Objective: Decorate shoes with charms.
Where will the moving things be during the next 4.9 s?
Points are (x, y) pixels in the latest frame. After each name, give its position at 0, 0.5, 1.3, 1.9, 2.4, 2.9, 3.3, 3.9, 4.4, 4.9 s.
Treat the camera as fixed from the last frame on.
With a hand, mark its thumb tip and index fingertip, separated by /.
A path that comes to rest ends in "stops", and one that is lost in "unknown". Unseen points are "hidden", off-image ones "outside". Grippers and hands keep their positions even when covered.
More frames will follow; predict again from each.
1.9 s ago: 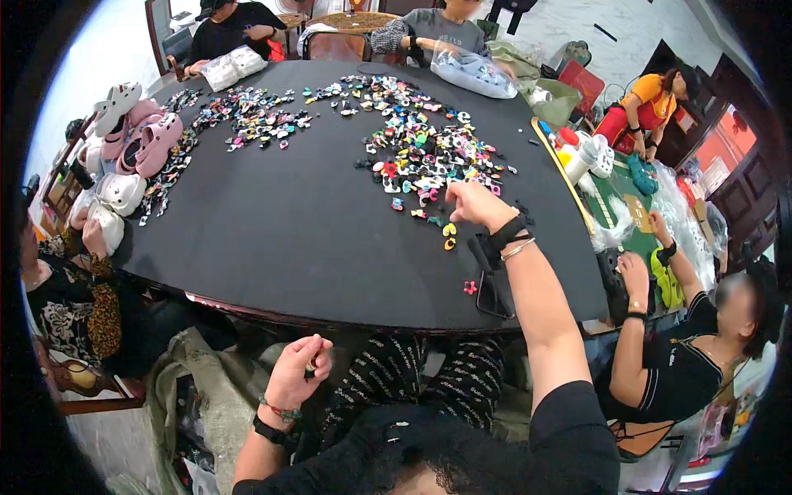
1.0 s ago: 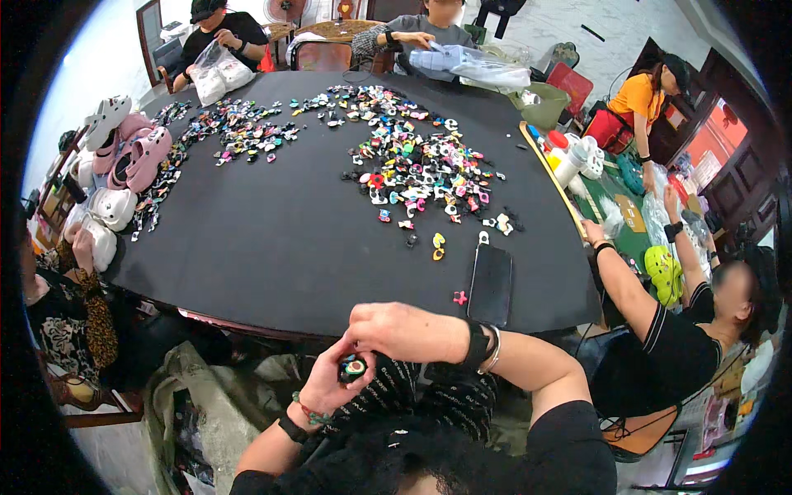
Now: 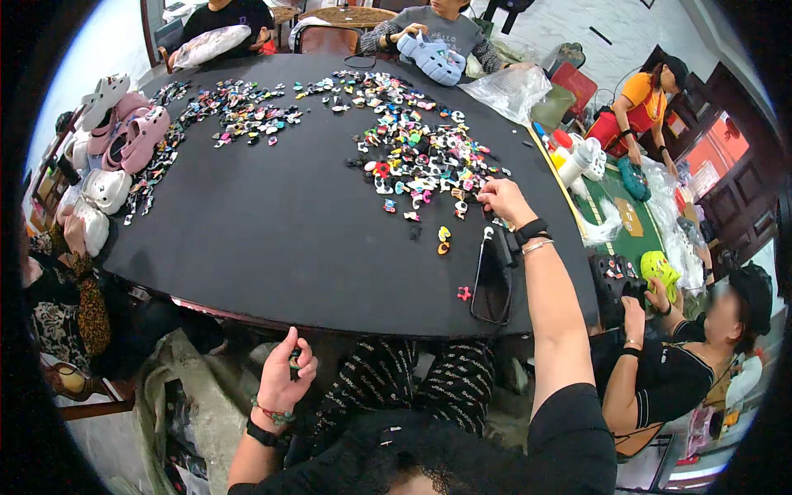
handful of shoe charms: (296, 360) (351, 360) (274, 371) (258, 368) (263, 365) (240, 371) (230, 369) (258, 367) (355, 377) (272, 379)
small dark charm: (480, 198) (376, 304) hidden hidden hidden hidden hidden hidden hidden hidden
small dark charm: hidden hidden hidden hidden hidden hidden (507, 207) (523, 204) hidden hidden
left hand: (288, 328)/(302, 346) (349, 320)/(367, 341) (257, 327)/(263, 361) (241, 326)/(248, 356) (249, 327)/(254, 355) (227, 335)/(239, 333) (210, 338)/(223, 348) (246, 326)/(256, 356) (351, 341)/(370, 360) (251, 330)/(263, 365)
right hand: (478, 197)/(481, 196) (395, 300)/(395, 293) (484, 208)/(486, 200) (400, 195)/(380, 179) (463, 188)/(456, 169) (507, 204)/(508, 202) (507, 208)/(510, 204) (524, 210)/(530, 207) (389, 372)/(376, 362) (459, 308)/(454, 294)

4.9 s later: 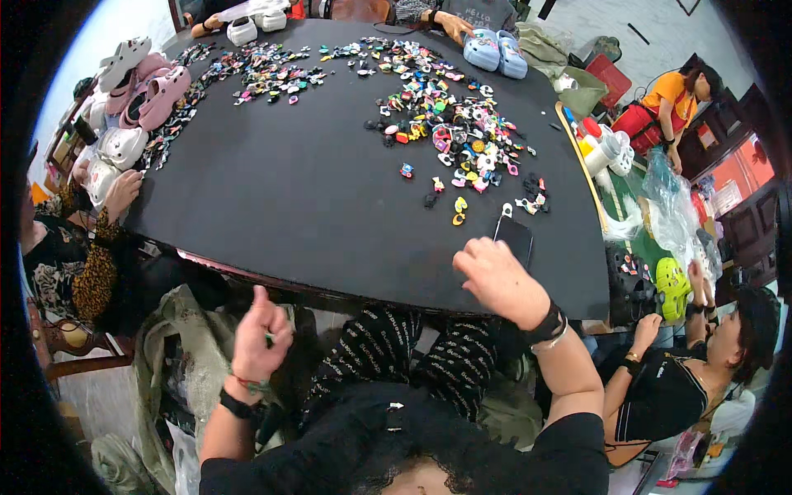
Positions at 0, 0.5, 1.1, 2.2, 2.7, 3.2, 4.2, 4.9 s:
green woven sack: (192, 371) (192, 371) (192, 371) (192, 371) (192, 371) (192, 371) (192, 371) (173, 445)
handful of shoe charms: (269, 339) (187, 347) (182, 365) (315, 365) (345, 369) (342, 362) hidden hidden
pink star charm: (475, 270) (475, 270) (475, 270) (457, 230) hidden hidden hidden hidden
left hand: (254, 287)/(261, 323) (169, 319)/(175, 303) (162, 339)/(170, 330) (320, 328)/(334, 354) (344, 329)/(355, 349) (340, 325)/(345, 353) (254, 332)/(260, 362) (181, 381)/(185, 387)
right hand: (469, 284)/(465, 269) (493, 221)/(493, 216) (508, 205)/(508, 204) (465, 230)/(464, 233) (349, 372)/(332, 364) (354, 364)/(340, 358) (513, 209)/(515, 195) (498, 199)/(491, 183)

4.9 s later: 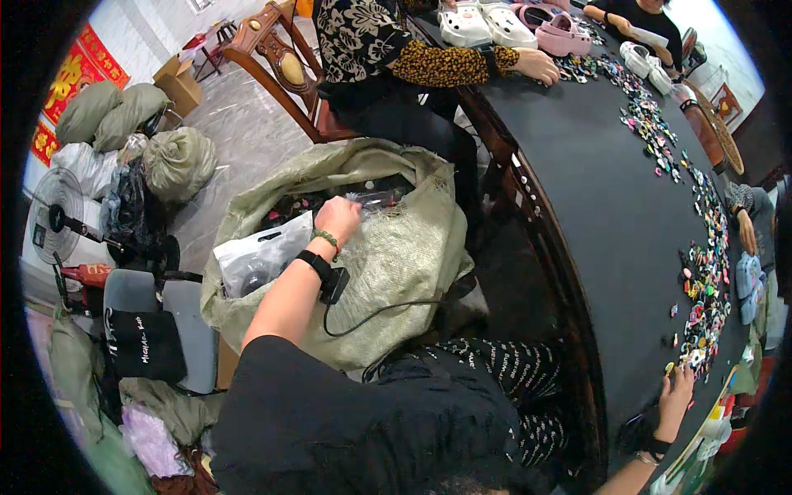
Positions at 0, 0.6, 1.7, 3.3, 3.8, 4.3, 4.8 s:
white clog with yellow charm: hidden hidden hidden hidden (586, 170) (682, 247) (687, 280)
white clog with red charm: hidden hidden hidden hidden (472, 155) (623, 211) (619, 245)
clear plastic bag: hidden hidden hidden hidden (511, 120) (651, 225) (647, 273)
green woven sack: (340, 254) (354, 247) (563, 331) stops
left hand: (365, 207)/(359, 213) (430, 325)/(432, 326) (367, 216)/(365, 217) unknown
right hand: (670, 382)/(679, 368) (639, 379)/(645, 365) (628, 417)/(639, 411) (680, 356)/(672, 358) (674, 368)/(678, 367) (673, 359)/(674, 357) (682, 372)/(684, 368)

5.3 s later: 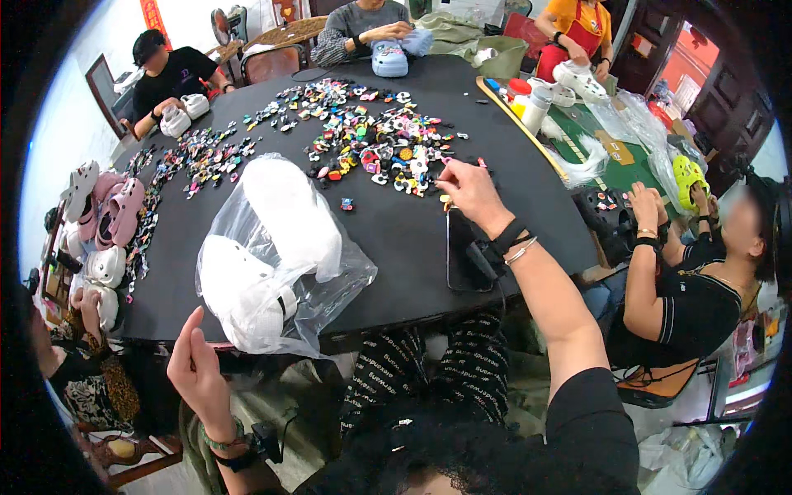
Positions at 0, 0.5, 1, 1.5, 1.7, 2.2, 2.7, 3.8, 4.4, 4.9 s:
white clog with yellow charm: (292, 215) (292, 215) (288, 210) (274, 221) (291, 203) (280, 203) (271, 203) (294, 226) (349, 242) (352, 245)
white clog with red charm: (245, 295) (245, 295) (249, 291) (252, 289) (268, 263) (268, 262) (259, 261) (272, 291) (372, 316) (397, 325)
clear plastic bag: (282, 257) (282, 257) (276, 253) (269, 251) (295, 233) (287, 224) (278, 228) (299, 254) (314, 265) (328, 258)
left hand: (193, 332)/(194, 310) (195, 309)/(187, 291) (205, 276)/(219, 272) (243, 252)/(255, 252) (291, 240)/(302, 243) (284, 240)/(291, 243) (264, 255)/(269, 257) (208, 292)/(217, 300) (211, 255)/(190, 238) (238, 235)/(235, 242)
right hand: (441, 183)/(448, 180) (383, 293)/(372, 285) (268, 319)/(284, 297) (267, 322)/(259, 267) (296, 277)/(313, 229) (309, 211)/(287, 215) (294, 226)/(286, 208) (300, 231)/(293, 235) (394, 254)/(397, 243) (406, 277)/(415, 235)

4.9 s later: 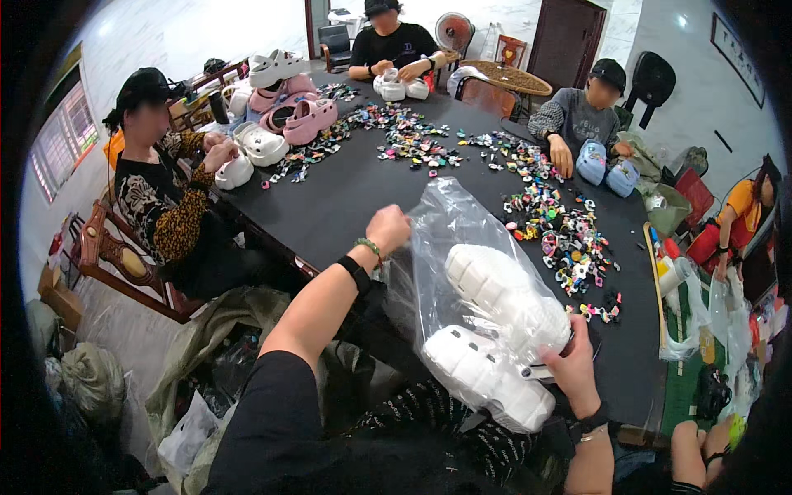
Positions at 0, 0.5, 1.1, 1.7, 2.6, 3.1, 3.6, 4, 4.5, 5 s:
white clog with yellow charm: (507, 297) (556, 283) (474, 277) (467, 274) (458, 298) (421, 295) (418, 291) (433, 285) (481, 286) (490, 298)
white clog with red charm: (485, 377) (552, 399) (533, 297) stops
clear plastic bag: (464, 291) (395, 247) (394, 242) (422, 237) stops
left hand: (408, 220)/(399, 223) (316, 188)/(307, 195) (322, 207)/(315, 213) (370, 210)/(380, 177) (400, 284)/(434, 260) (391, 318)/(402, 291) (384, 310)/(390, 273) (385, 301)/(384, 259) (412, 319)/(420, 279) (435, 336)/(454, 297)
right hand: (536, 347)/(557, 321) (577, 356)/(623, 297) (489, 340)/(502, 312) (496, 338)/(506, 326) (505, 338)/(510, 333) (514, 347)/(522, 340) (443, 352)/(448, 312) (446, 353)/(456, 348) (447, 342)/(457, 316) (505, 333)/(524, 307)

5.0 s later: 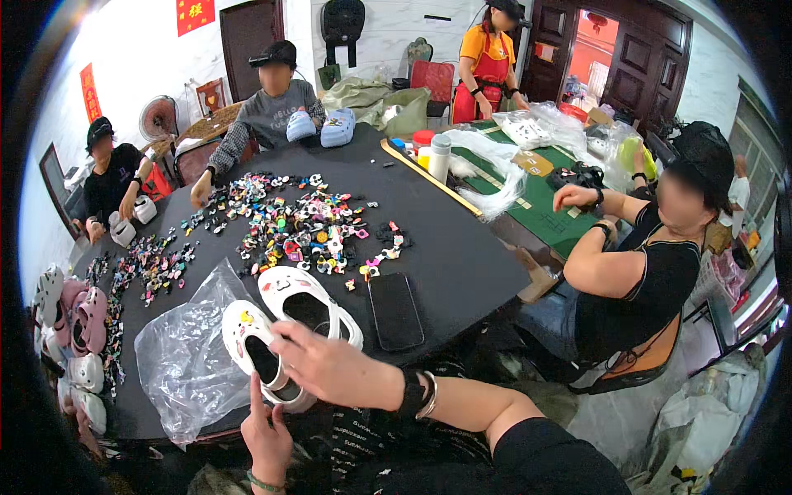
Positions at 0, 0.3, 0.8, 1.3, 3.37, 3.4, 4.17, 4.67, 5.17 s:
white clog with yellow charm: (265, 353) (264, 353) (263, 355) (249, 353) (255, 367) stops
white clog with red charm: (309, 309) (300, 305) (305, 317) (303, 335) (313, 359) stops
handful of shoe charms: hidden hidden hidden hidden (425, 327) (422, 331) (380, 383) (374, 402) (291, 433)
left hand: (276, 408)/(250, 373) (279, 409)/(256, 371) (289, 406)/(284, 399) (237, 399)/(237, 394) (415, 308)/(439, 293) (414, 310)/(439, 295) (383, 346)/(381, 370) (371, 361)/(373, 390) (297, 388)/(318, 383)
right hand: (290, 373)/(277, 344) (320, 356)/(324, 321) (338, 374)/(331, 357) (299, 384)/(295, 370) (440, 295)/(449, 270) (440, 293)/(449, 269) (440, 293)/(449, 276) (445, 303)/(448, 289) (437, 299)/(440, 274)

